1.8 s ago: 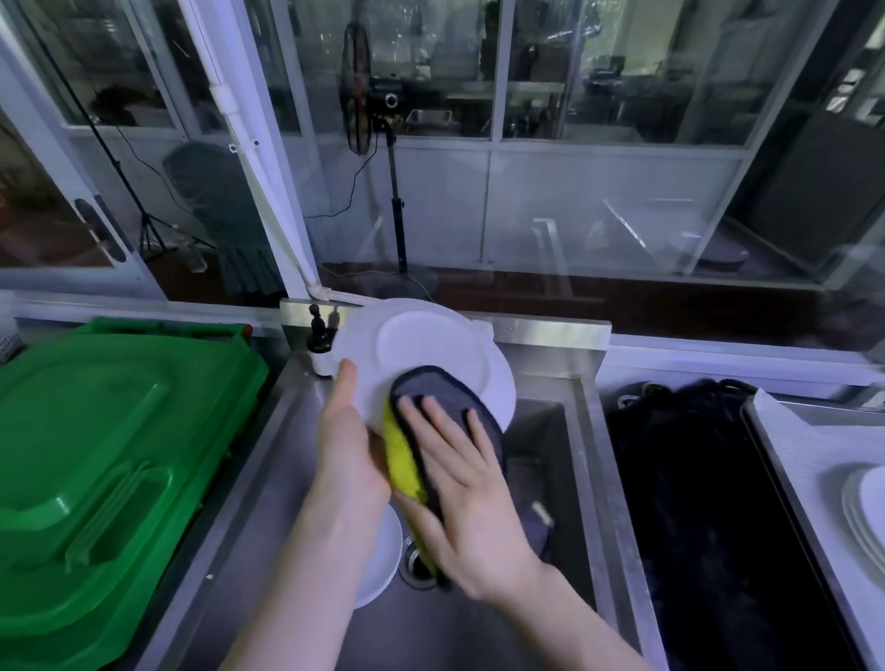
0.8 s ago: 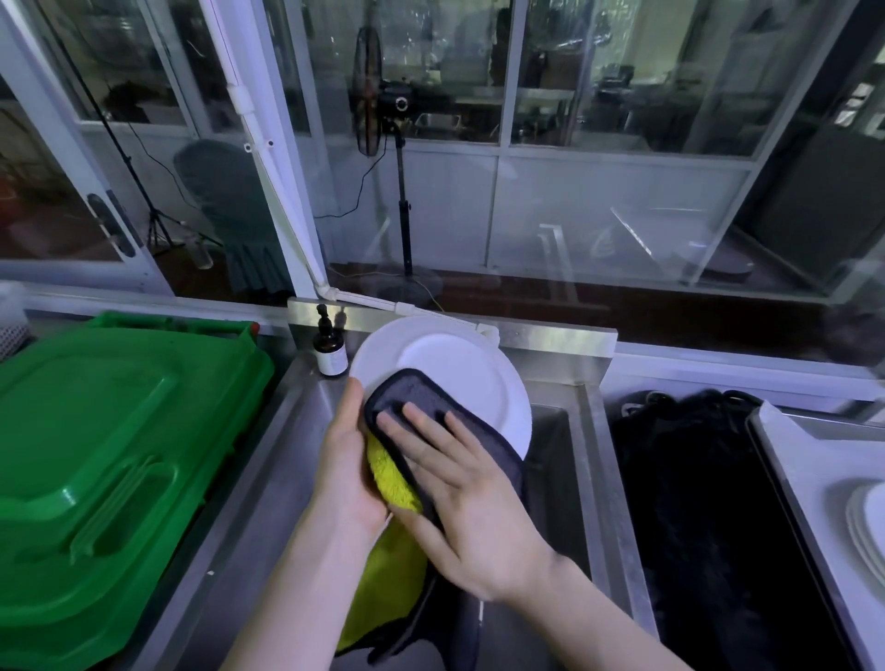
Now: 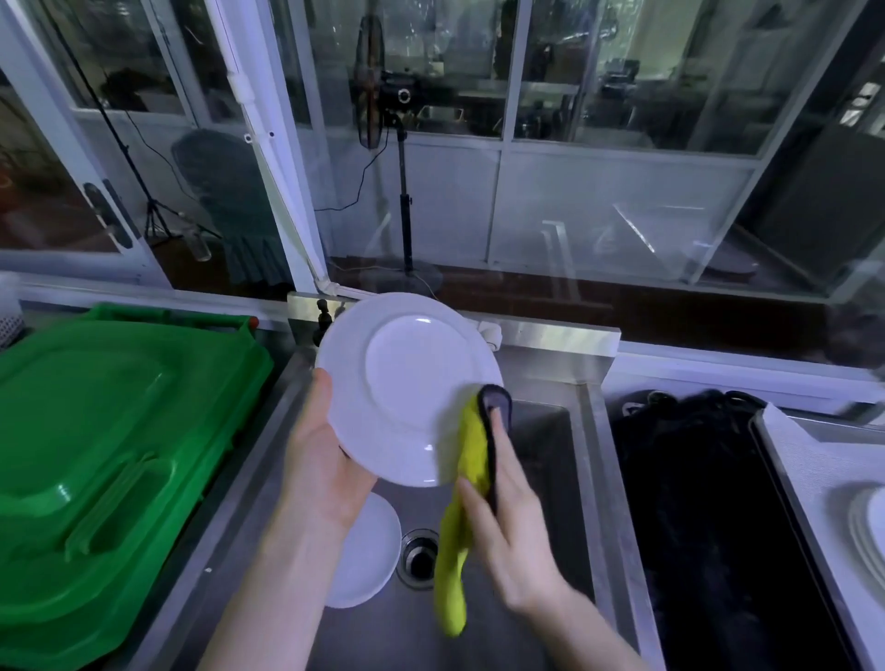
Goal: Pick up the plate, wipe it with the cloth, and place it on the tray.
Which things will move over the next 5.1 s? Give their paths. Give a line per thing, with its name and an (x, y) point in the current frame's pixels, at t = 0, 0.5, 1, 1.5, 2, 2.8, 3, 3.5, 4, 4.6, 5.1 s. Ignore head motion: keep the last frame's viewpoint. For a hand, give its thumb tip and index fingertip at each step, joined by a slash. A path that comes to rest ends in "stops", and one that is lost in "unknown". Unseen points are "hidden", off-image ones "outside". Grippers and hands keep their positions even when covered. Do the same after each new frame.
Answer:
white round plate: (409, 389) (412, 386) (424, 386) (414, 401) (415, 410) (540, 411) (596, 433) (805, 527) outside outside outside
yellow and grey cloth: (467, 491) (450, 525) (434, 450) (450, 543) (543, 560) (653, 610) (712, 645) outside outside outside outside
left hand: (327, 365)/(370, 346) (331, 361)/(383, 348) (346, 365)/(401, 364) (336, 376)/(382, 363) (345, 375)/(379, 365) (454, 422)/(457, 408) (496, 431)/(506, 417) (680, 468)/(677, 453) outside outside (872, 545)/(874, 529)
right hand: (462, 474)/(487, 401) (453, 426)/(470, 364) (418, 482)/(420, 409) (445, 495)/(450, 429) (489, 490)/(474, 421) (625, 423)/(621, 437) (691, 447)/(685, 440) outside outside outside outside

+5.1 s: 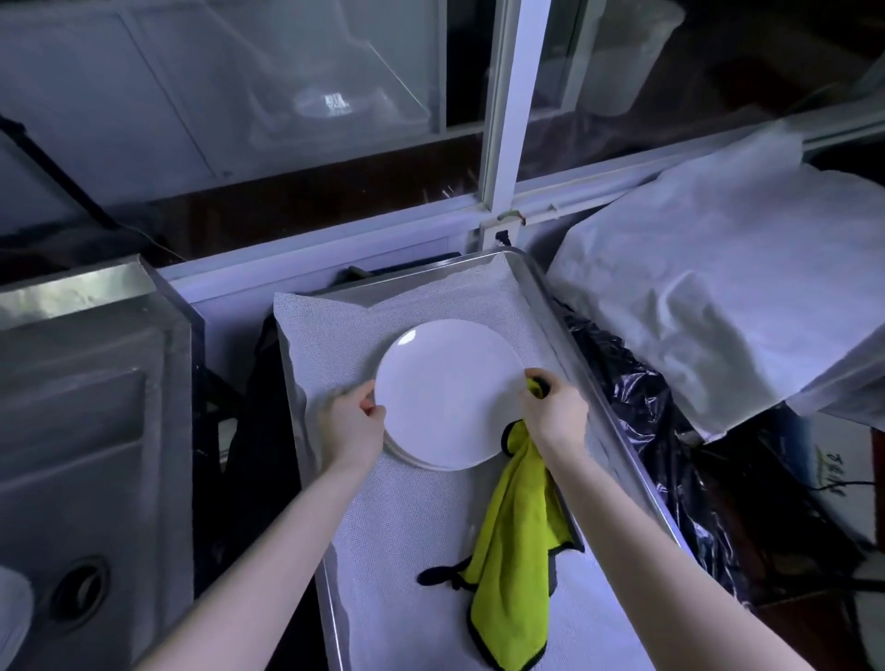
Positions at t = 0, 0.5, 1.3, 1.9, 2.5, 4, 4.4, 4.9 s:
white round plate: (11, 616) (11, 616) (11, 616) (11, 616) (18, 620) outside outside outside
yellow and grey cloth: (517, 542) (500, 540) outside outside outside outside outside outside
left hand: (374, 407)/(382, 387) (360, 402)/(356, 382) outside outside outside outside outside outside
right hand: (531, 395)/(522, 375) (478, 382)/(479, 357) outside outside outside outside outside outside

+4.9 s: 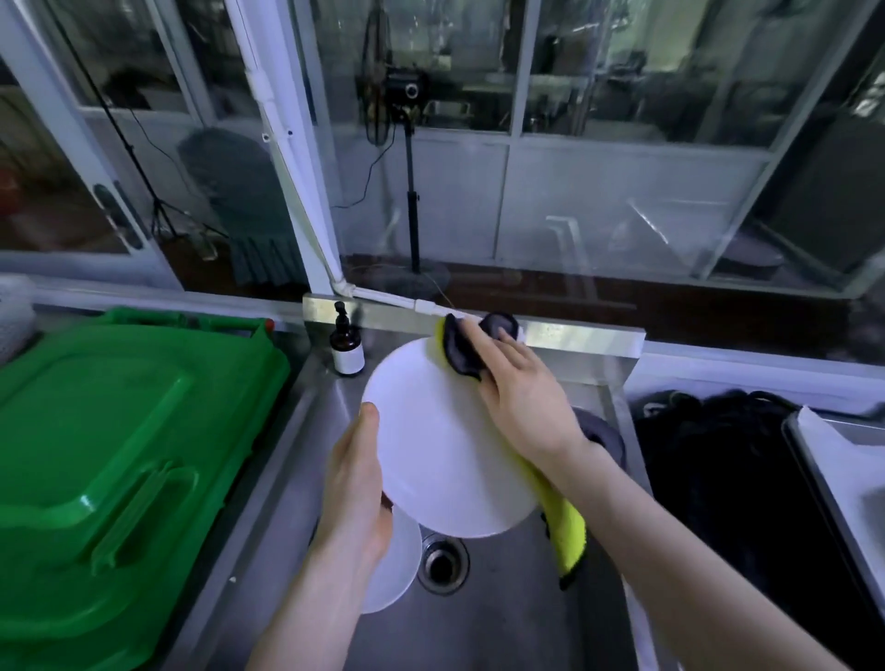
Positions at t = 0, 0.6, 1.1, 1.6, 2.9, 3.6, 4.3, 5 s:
white round plate: (449, 436) (450, 430) (466, 396) (437, 392) (449, 416) (465, 437) (454, 416) (456, 421)
yellow and grey cloth: (532, 450) (507, 504) (474, 441) (498, 411) (501, 458) (521, 472) (500, 522) (490, 527)
left hand: (376, 404)/(399, 401) (386, 398)/(414, 395) (375, 371)/(411, 379) (365, 365)/(394, 357) (372, 376)/(403, 377) (405, 385)/(434, 394) (378, 381)/(402, 382) (375, 380)/(403, 393)
right hand: (486, 378)/(471, 332) (453, 384)/(460, 340) (412, 441)/(398, 394) (480, 377)/(475, 332) (501, 416)/(505, 374) (496, 400)/(505, 348) (517, 425)/(526, 410) (520, 425)/(528, 419)

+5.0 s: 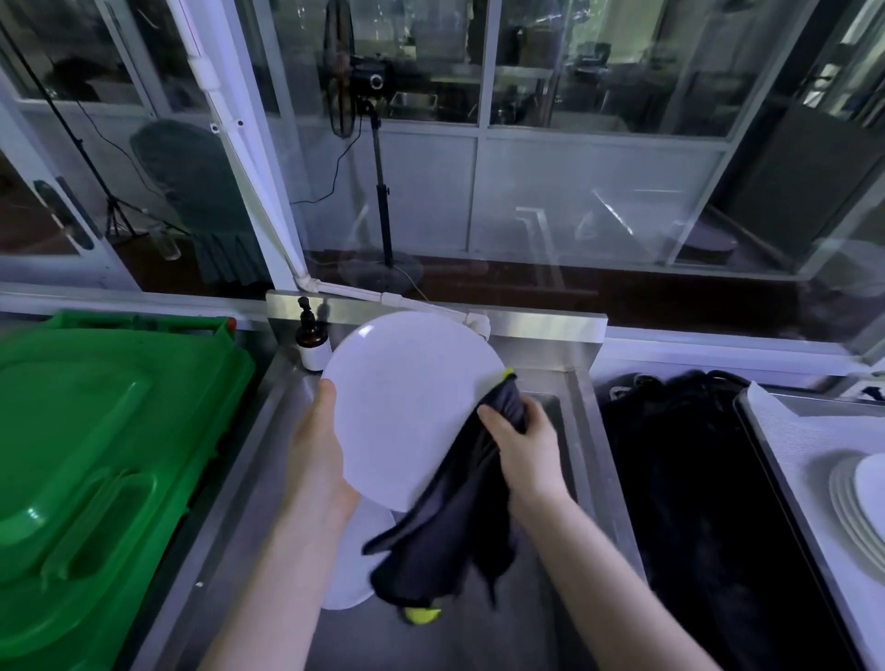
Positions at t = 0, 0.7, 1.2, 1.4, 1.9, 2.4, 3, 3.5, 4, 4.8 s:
white round plate: (416, 410) (430, 414) (429, 429) (430, 427) (427, 454) (439, 420) (448, 395) (436, 463) (428, 419) (438, 420)
yellow and grey cloth: (454, 512) (510, 461) (521, 450) (519, 417) (524, 471) (447, 538) (476, 502) (535, 448) (488, 498) (496, 486)
left hand: (332, 372)/(362, 384) (361, 380)/(373, 373) (375, 386)/(387, 367) (374, 378)/(387, 366) (382, 395)/(394, 380) (379, 400)/(390, 402) (392, 392)/(387, 385) (410, 393)/(397, 405) (368, 371)/(380, 369) (382, 384)/(387, 385)
right hand: (481, 411)/(488, 405) (494, 369)/(501, 366) (474, 372)/(491, 358) (471, 357)/(481, 336) (462, 384)/(474, 355) (499, 432)/(509, 434) (516, 401)/(520, 408) (456, 390)/(461, 359) (492, 393)/(505, 384) (506, 395)/(520, 400)

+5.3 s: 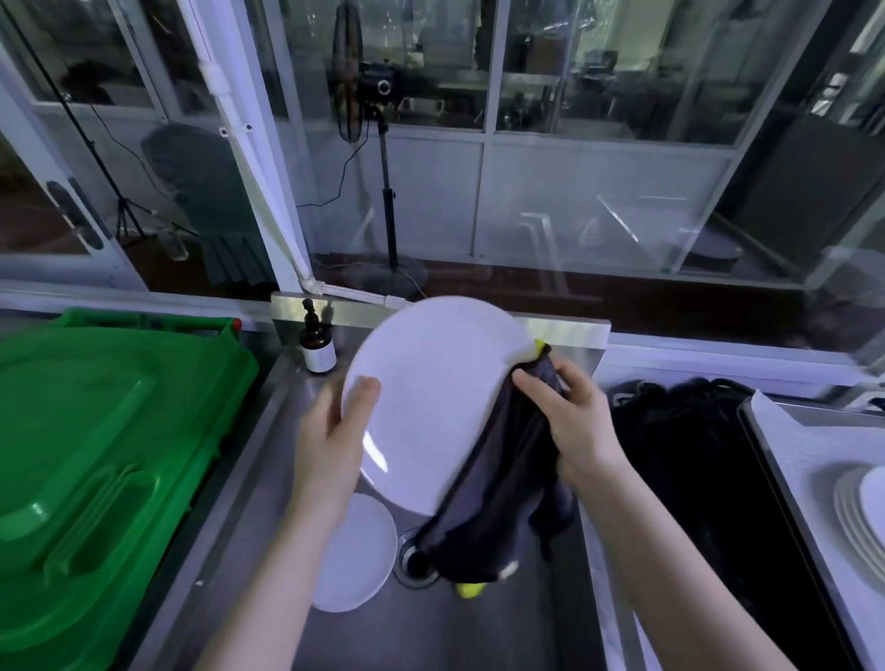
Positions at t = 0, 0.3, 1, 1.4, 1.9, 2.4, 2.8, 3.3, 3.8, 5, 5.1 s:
white round plate: (440, 405) (434, 408) (444, 397) (431, 465) (395, 425) (404, 406) (410, 462) (396, 446) (396, 436) (377, 380) (405, 375)
yellow and grey cloth: (501, 477) (511, 460) (483, 492) (528, 466) (436, 441) (437, 506) (475, 409) (459, 453) (468, 453) (446, 403) (431, 425)
left hand: (372, 380)/(379, 370) (382, 368)/(395, 360) (386, 379)/(390, 362) (441, 398)/(424, 394) (404, 396)/(414, 419) (378, 400)/(366, 361) (392, 409)/(392, 359) (368, 413)/(369, 361) (355, 409)/(356, 362) (305, 370)/(332, 354) (332, 374)/(369, 374)
right hand: (511, 379)/(518, 379) (499, 373)/(518, 372) (513, 391)/(519, 389) (458, 401)/(468, 378) (460, 464)/(435, 442) (496, 365)/(491, 341) (378, 384)/(374, 340) (417, 365)/(405, 333) (433, 365)/(426, 340) (432, 470)/(427, 411) (392, 492)/(383, 434)

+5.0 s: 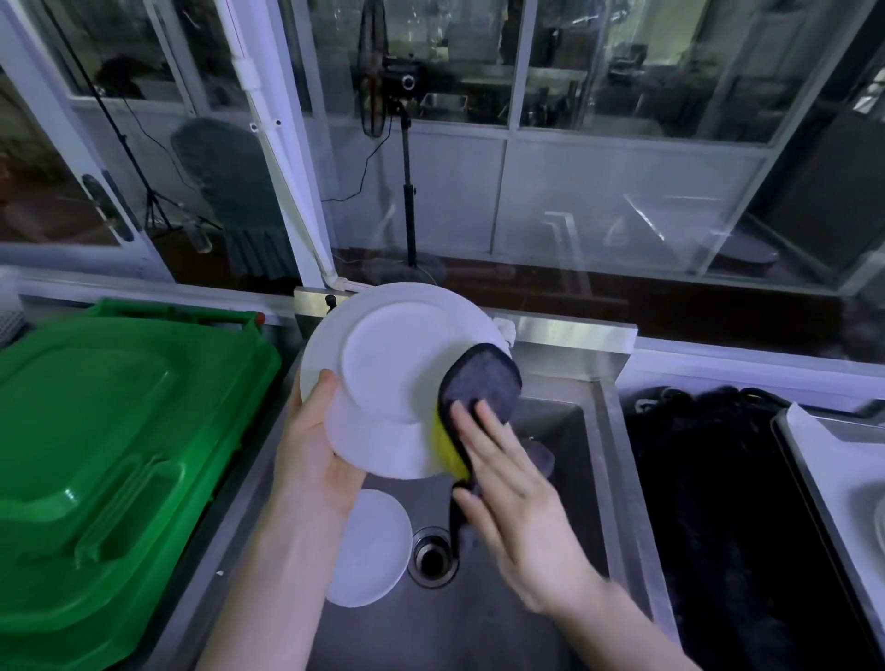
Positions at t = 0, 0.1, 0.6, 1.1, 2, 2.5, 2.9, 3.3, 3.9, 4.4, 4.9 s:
white round plate: (402, 380) (431, 376) (445, 386) (412, 395) (442, 401) (440, 403) (415, 405) (422, 416) (423, 400) (451, 401) (546, 409)
yellow and grey cloth: (474, 408) (458, 429) (449, 435) (455, 510) (469, 434) (447, 458) (445, 472) (459, 513) (476, 484) (566, 428) (640, 537)
left hand: (332, 369)/(358, 353) (358, 373)/(394, 374) (379, 386)/(418, 395) (331, 384)/(371, 375) (372, 379)/(407, 384) (368, 388)/(406, 388) (341, 381)/(377, 382) (358, 392)/(388, 394) (362, 369)/(382, 371) (386, 380)/(399, 362) (460, 413)/(443, 382)
right hand: (459, 476)/(455, 415) (418, 496)/(410, 437) (403, 479)/(394, 429) (482, 443)/(476, 392) (434, 477)/(417, 424) (411, 462)/(399, 409) (442, 493)/(431, 439) (474, 402)/(467, 362) (538, 406)/(521, 425) (538, 429)/(529, 397) (628, 399)/(673, 447)

